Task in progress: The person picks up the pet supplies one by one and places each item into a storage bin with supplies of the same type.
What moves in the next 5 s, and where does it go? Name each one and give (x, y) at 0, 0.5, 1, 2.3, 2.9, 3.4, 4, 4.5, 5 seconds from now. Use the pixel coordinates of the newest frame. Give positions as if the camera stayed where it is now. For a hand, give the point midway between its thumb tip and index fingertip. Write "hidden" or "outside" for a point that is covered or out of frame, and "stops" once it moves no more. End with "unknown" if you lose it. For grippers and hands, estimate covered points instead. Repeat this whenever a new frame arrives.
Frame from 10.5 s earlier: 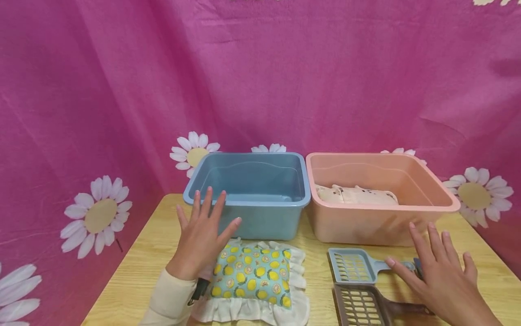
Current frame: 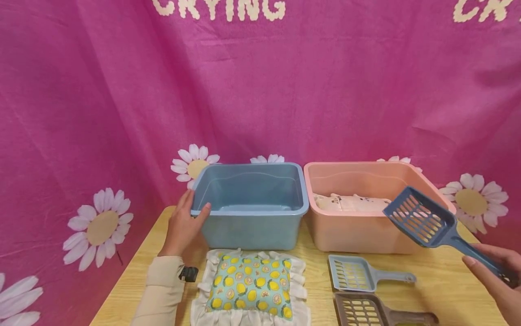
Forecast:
dark blue litter scoop: (430, 224) (382, 208) (355, 205) (322, 180) (309, 176) (290, 174) (275, 174) (263, 176) (252, 181)
right hand: (461, 244) (413, 227) (385, 221) (351, 191) (334, 184) (315, 181) (302, 179) (291, 180) (281, 183)

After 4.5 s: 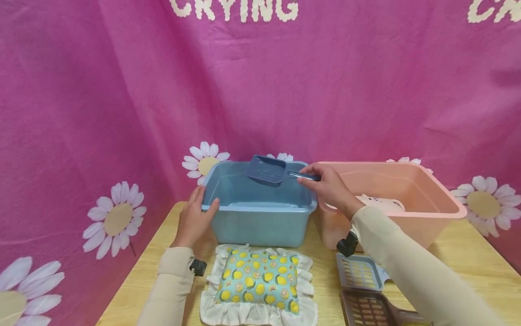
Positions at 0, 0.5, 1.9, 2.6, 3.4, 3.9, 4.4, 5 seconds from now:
dark blue litter scoop: (274, 172) (263, 177) (264, 196) (255, 203) stops
right hand: (300, 178) (290, 182) (285, 192) (281, 194) (281, 195) (281, 194) (286, 198) (311, 208)

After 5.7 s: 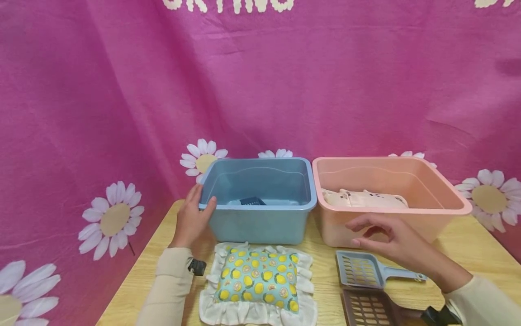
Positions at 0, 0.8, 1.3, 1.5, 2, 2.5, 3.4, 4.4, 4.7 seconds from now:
right hand: (351, 231) (391, 256) (404, 265) (407, 271) (409, 284) (412, 289) (414, 297) (414, 305) (413, 303)

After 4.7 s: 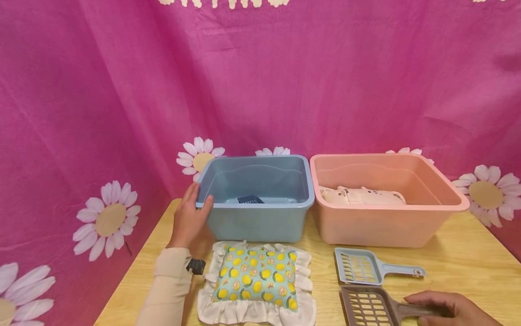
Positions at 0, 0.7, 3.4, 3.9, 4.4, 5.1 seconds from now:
brown litter scoop: (377, 308) (379, 310) (378, 280) (378, 278) (381, 264) (368, 247)
right hand: (411, 299) (411, 302) (410, 281) (413, 277) (417, 265) (403, 250)

